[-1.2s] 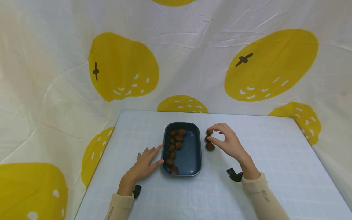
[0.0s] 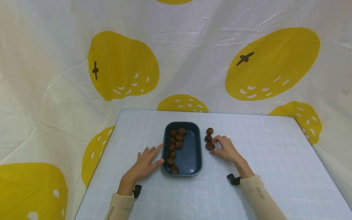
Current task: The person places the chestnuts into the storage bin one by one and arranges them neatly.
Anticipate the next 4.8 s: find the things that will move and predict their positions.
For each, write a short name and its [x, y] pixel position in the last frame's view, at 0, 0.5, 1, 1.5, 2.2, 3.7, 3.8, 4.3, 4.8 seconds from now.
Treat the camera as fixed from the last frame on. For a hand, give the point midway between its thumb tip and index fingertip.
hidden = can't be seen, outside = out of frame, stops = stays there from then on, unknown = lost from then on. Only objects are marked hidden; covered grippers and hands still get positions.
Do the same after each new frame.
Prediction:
brown chestnut: [210, 146] [210, 146] [210, 143] [203, 136] [182, 132] [179, 151] stops
right hand: [212, 148] [212, 148] [212, 146] [204, 139] [182, 134] [180, 153] [180, 154] [180, 152] [183, 152]

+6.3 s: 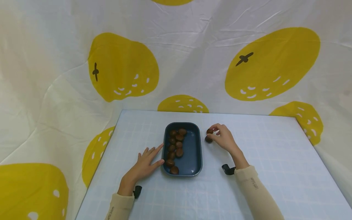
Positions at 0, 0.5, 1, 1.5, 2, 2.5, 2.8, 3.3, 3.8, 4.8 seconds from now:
brown chestnut: [208, 139] [208, 139] [209, 139] [208, 139] [209, 138] [205, 132] [200, 130] [183, 132] [175, 143] [176, 157]
right hand: [209, 133] [212, 139] [210, 140] [210, 140] [210, 139] [204, 134] [199, 133] [182, 134] [174, 146] [176, 160]

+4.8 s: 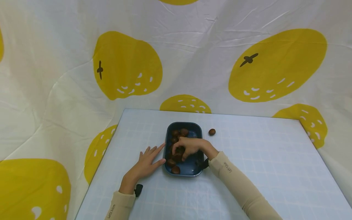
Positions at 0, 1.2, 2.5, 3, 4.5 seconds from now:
brown chestnut: [212, 132] [212, 132] [212, 132] [212, 132] [202, 129]
right hand: [178, 160] [187, 134] [213, 132] [212, 133] [200, 130]

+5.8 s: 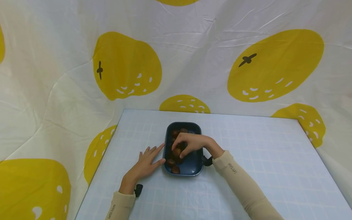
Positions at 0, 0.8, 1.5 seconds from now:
brown chestnut: [177, 152] [181, 166] [187, 165]
right hand: [176, 155] [182, 170] [177, 162]

